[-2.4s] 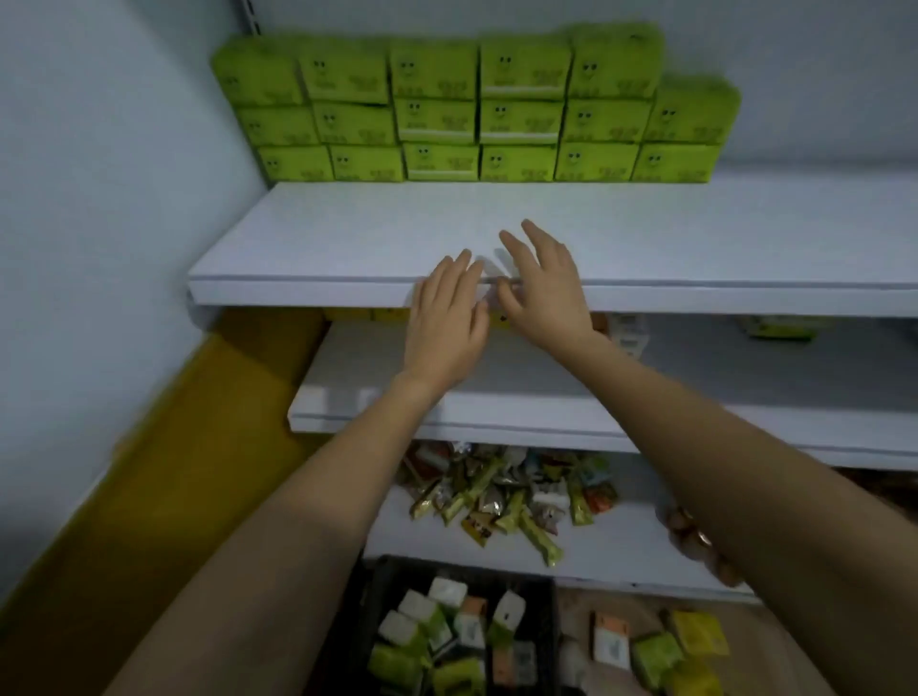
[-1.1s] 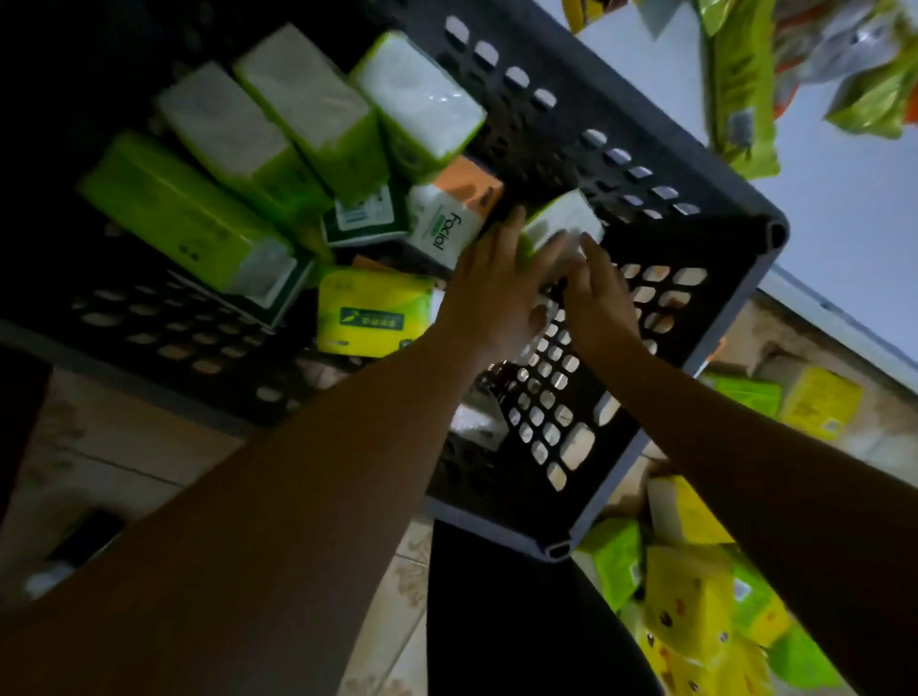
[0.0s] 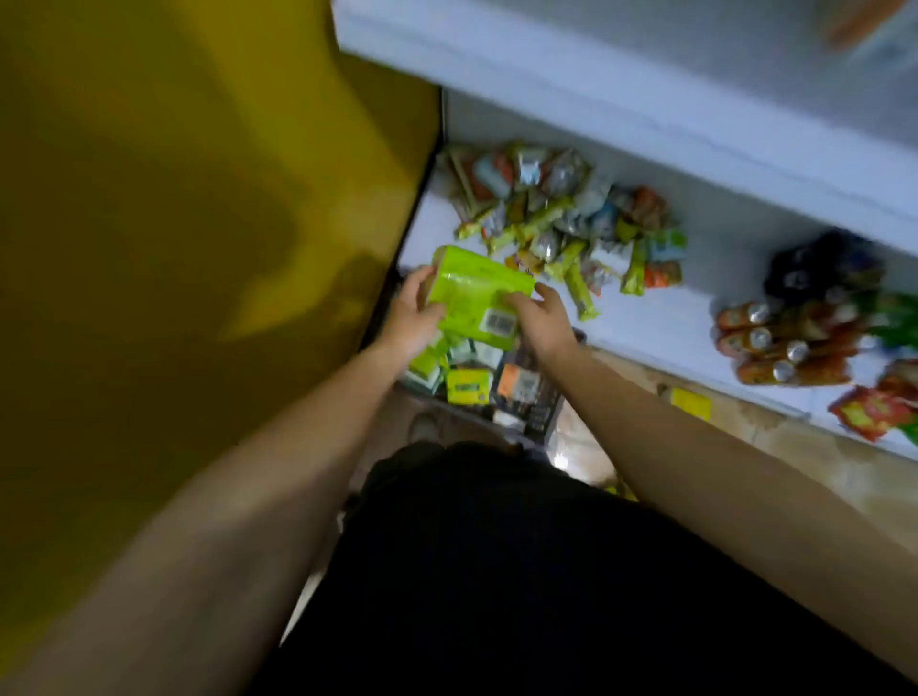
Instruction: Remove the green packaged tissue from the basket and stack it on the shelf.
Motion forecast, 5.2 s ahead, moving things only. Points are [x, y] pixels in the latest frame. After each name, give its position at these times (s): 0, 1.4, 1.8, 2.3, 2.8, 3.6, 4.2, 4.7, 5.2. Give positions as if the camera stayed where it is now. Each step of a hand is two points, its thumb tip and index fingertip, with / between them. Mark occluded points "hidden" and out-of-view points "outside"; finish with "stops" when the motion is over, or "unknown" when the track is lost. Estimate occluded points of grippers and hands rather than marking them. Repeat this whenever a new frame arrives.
green tissue pack: [423, 367] [423, 367] [423, 367] [423, 367] [423, 367] [423, 367] [423, 367] [416, 353] [444, 368]

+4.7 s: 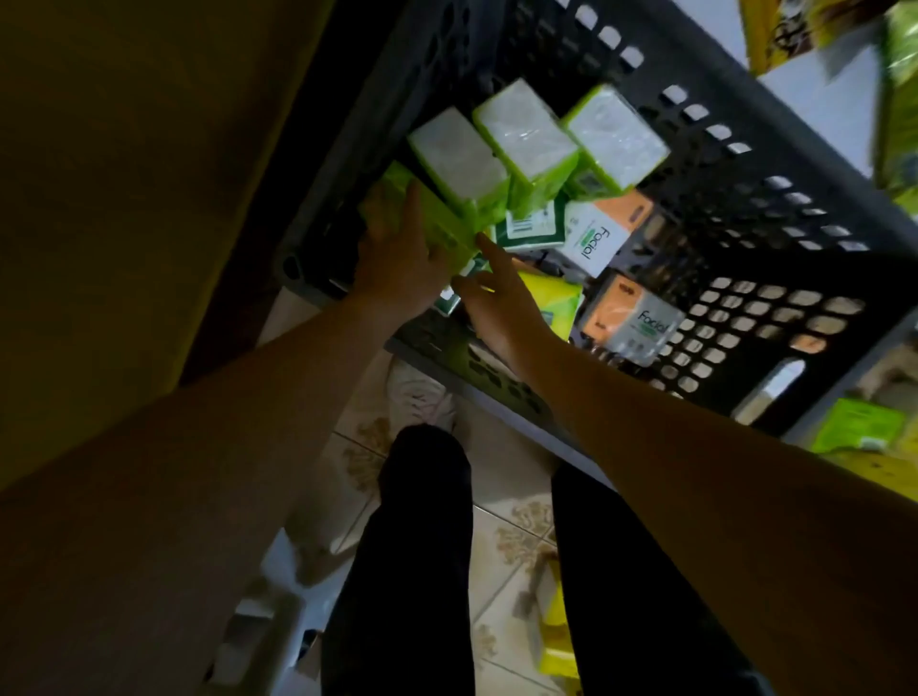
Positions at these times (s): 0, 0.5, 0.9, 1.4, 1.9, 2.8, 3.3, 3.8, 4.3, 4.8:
green tissue pack: [426, 218] [491, 275] [655, 294] hidden hidden hidden hidden hidden hidden hidden
left hand: [441, 243]/[408, 176] [462, 258]/[442, 244] [528, 224]/[507, 239] unknown
right hand: [455, 273]/[478, 231] [527, 293]/[529, 289] [770, 343]/[713, 351] unknown

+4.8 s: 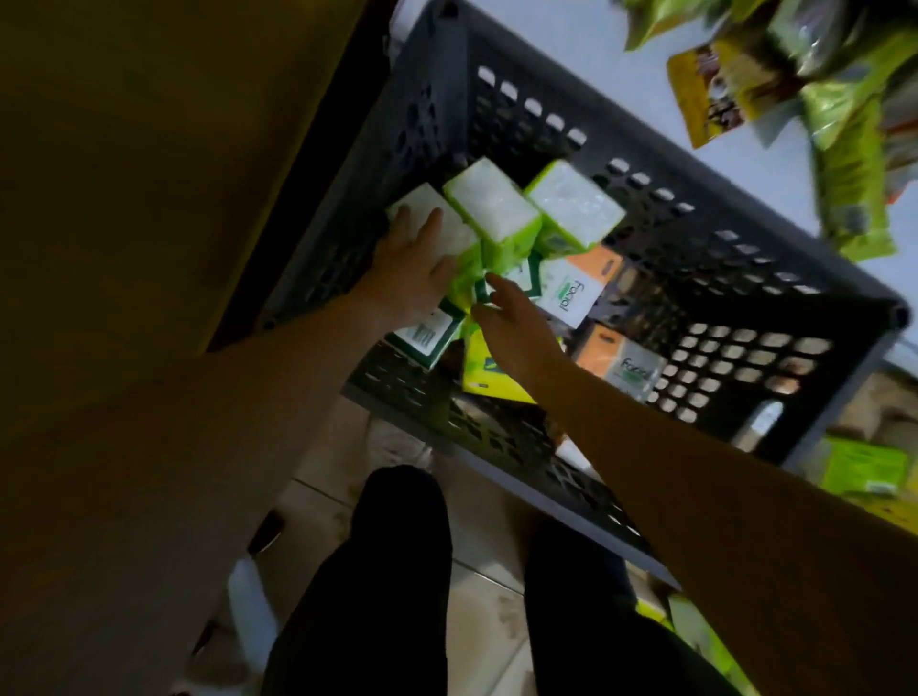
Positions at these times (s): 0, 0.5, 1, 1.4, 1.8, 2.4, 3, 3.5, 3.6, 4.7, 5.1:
green tissue pack: [438, 237] [482, 296] [491, 349] [513, 334] hidden hidden hidden hidden hidden hidden hidden
left hand: [448, 253]/[431, 203] [427, 229]/[409, 218] [465, 304]/[462, 308] [421, 297]/[410, 252] unknown
right hand: [473, 303]/[483, 271] [531, 302]/[541, 288] [524, 350]/[520, 354] [587, 333]/[552, 313] unknown

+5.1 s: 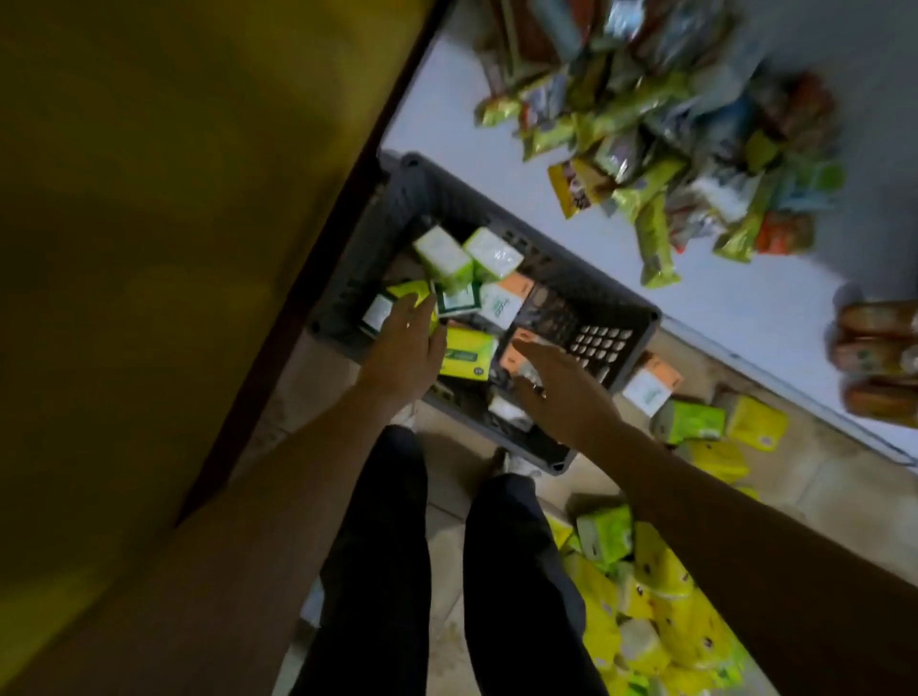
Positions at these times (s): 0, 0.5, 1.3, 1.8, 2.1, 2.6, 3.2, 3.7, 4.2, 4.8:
green tissue pack: [443, 257] [441, 250] [444, 348] hidden hidden hidden hidden hidden hidden hidden
left hand: [441, 321]/[426, 295] [437, 252]/[417, 223] [435, 347]/[395, 330] unknown
right hand: [515, 371]/[513, 333] [466, 297]/[475, 279] [464, 346]/[470, 344] unknown

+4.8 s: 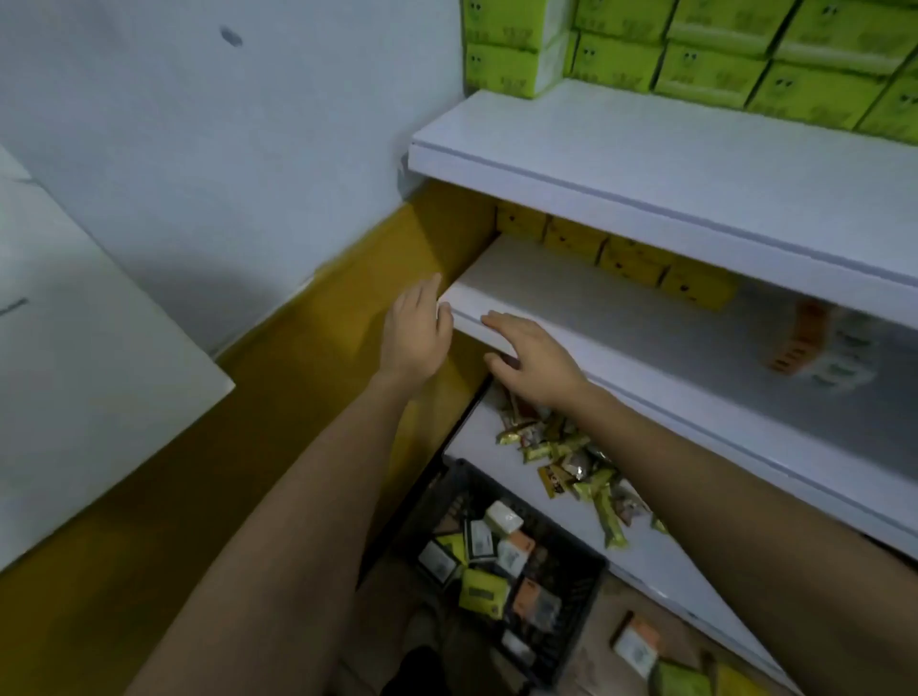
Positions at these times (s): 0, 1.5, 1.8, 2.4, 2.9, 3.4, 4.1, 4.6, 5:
green tissue pack: [503, 518] [481, 549] [459, 544] [456, 368] [512, 99] [605, 94] [591, 60] stops
left hand: [443, 301]/[432, 273] [484, 546]/[469, 541] [450, 562]/[444, 536] [449, 346]/[419, 308] [470, 69]/[441, 89] [566, 74]/[557, 74] [576, 95]/[565, 78] [556, 97]/[552, 87] [493, 141]/[485, 104]
right hand: [485, 351]/[482, 310] [497, 555]/[492, 561] [491, 544]/[476, 560] [467, 353]/[453, 361] [516, 88]/[566, 50] [608, 107]/[667, 72] [595, 91]/[635, 67] [582, 112]/[623, 71] [526, 148]/[547, 104]

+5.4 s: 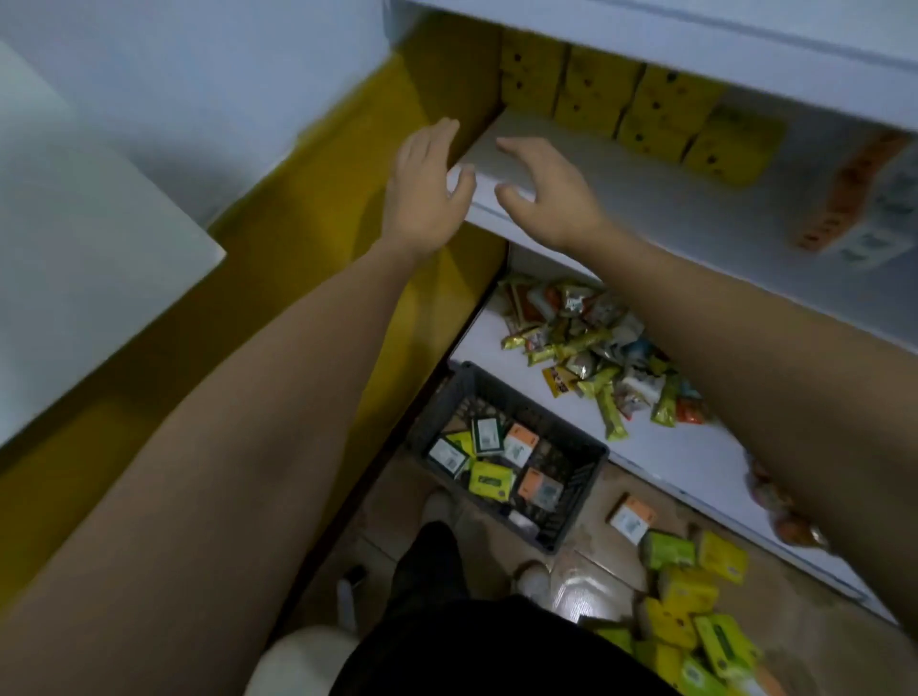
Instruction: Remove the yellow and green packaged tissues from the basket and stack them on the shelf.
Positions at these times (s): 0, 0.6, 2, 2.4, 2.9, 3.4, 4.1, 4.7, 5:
yellow and green tissue pack: [492, 481] [492, 481] [523, 453] [525, 409] [531, 397] [784, 381] outside outside outside
left hand: [468, 162]/[448, 118] [489, 397]/[487, 375] [514, 446]/[511, 438] [521, 420]/[506, 366] [521, 363]/[510, 362] [762, 329]/[744, 337] outside outside outside
right hand: [499, 181]/[500, 136] [507, 425]/[511, 406] [541, 455]/[550, 442] [538, 421]/[569, 405] [578, 404]/[602, 389] [818, 398]/[873, 378] outside outside outside

